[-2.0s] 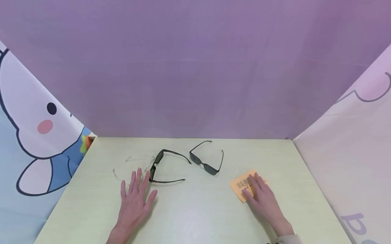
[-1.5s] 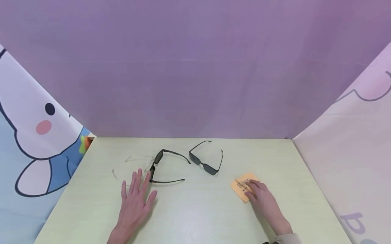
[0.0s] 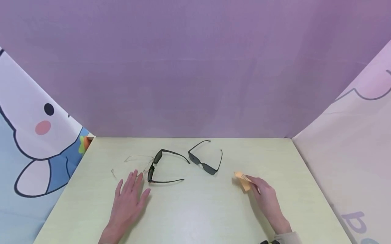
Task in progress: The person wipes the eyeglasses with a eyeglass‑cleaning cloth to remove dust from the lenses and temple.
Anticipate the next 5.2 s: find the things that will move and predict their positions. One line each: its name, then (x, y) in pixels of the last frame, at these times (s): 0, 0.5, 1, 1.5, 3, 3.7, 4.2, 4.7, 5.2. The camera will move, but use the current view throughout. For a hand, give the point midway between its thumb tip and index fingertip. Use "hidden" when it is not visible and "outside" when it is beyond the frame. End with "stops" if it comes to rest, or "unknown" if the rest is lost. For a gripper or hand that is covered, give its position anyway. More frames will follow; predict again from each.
orange eyeglass cleaning cloth: (243, 181) (241, 182) (240, 182) (238, 183) (224, 172) (195, 177) (195, 179) (201, 177) (198, 180)
thin wire-frame clear eyeglasses: (139, 171) (139, 171) (139, 171) (139, 172) (163, 165) (193, 169) (197, 170) (199, 174) (198, 174)
left hand: (143, 182) (134, 182) (130, 188) (129, 188) (157, 182) (187, 188) (191, 192) (191, 195) (189, 196)
right hand: (248, 182) (246, 183) (245, 183) (242, 183) (228, 174) (205, 182) (195, 188) (197, 183) (195, 186)

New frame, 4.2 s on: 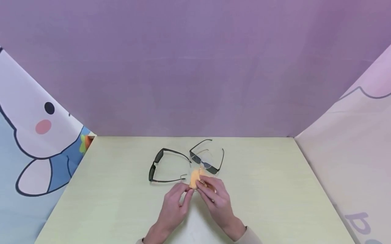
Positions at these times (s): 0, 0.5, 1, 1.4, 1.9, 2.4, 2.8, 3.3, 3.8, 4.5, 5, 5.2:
orange eyeglass cleaning cloth: (197, 179) (203, 177) (200, 179) (196, 185) (201, 179) (202, 174) (194, 183) (195, 182) (202, 172) (199, 173) (194, 181) (200, 172)
right hand: (197, 188) (199, 183) (196, 186) (192, 194) (198, 187) (198, 183) (191, 193) (194, 191) (199, 181) (196, 183) (190, 191) (196, 182)

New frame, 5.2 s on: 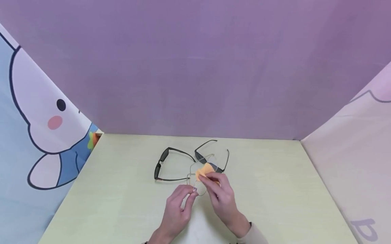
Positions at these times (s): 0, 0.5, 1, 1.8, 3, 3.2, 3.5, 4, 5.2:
orange eyeglass cleaning cloth: (205, 171) (202, 179) (199, 180) (211, 168) (214, 167) (210, 171) (214, 167) (209, 172) (206, 166)
thin wire-frame clear eyeglasses: (203, 175) (204, 177) (201, 180) (203, 185) (202, 182) (202, 182) (201, 181) (198, 179) (197, 176)
left hand: (196, 194) (196, 193) (193, 196) (195, 199) (191, 196) (191, 196) (189, 196) (186, 193) (186, 191)
right hand: (201, 182) (200, 189) (198, 189) (208, 176) (212, 173) (207, 180) (211, 174) (205, 181) (204, 174)

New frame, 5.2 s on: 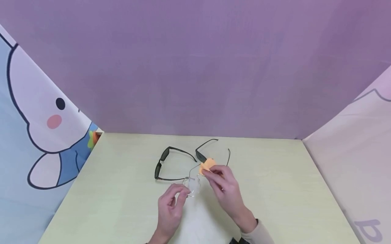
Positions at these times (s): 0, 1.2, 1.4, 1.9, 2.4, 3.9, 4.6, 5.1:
orange eyeglass cleaning cloth: (207, 166) (214, 160) (211, 159) (212, 164) (213, 158) (198, 190) (194, 186) (193, 185)
right hand: (205, 174) (214, 166) (210, 167) (210, 171) (211, 164) (198, 192) (194, 188) (193, 189)

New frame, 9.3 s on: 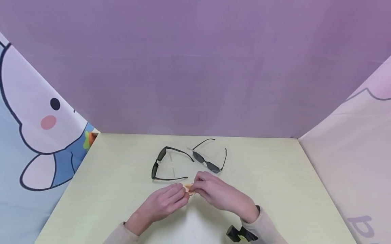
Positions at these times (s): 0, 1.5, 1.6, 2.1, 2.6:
orange eyeglass cleaning cloth: (189, 188) (204, 177) stops
right hand: (191, 193) (205, 179) stops

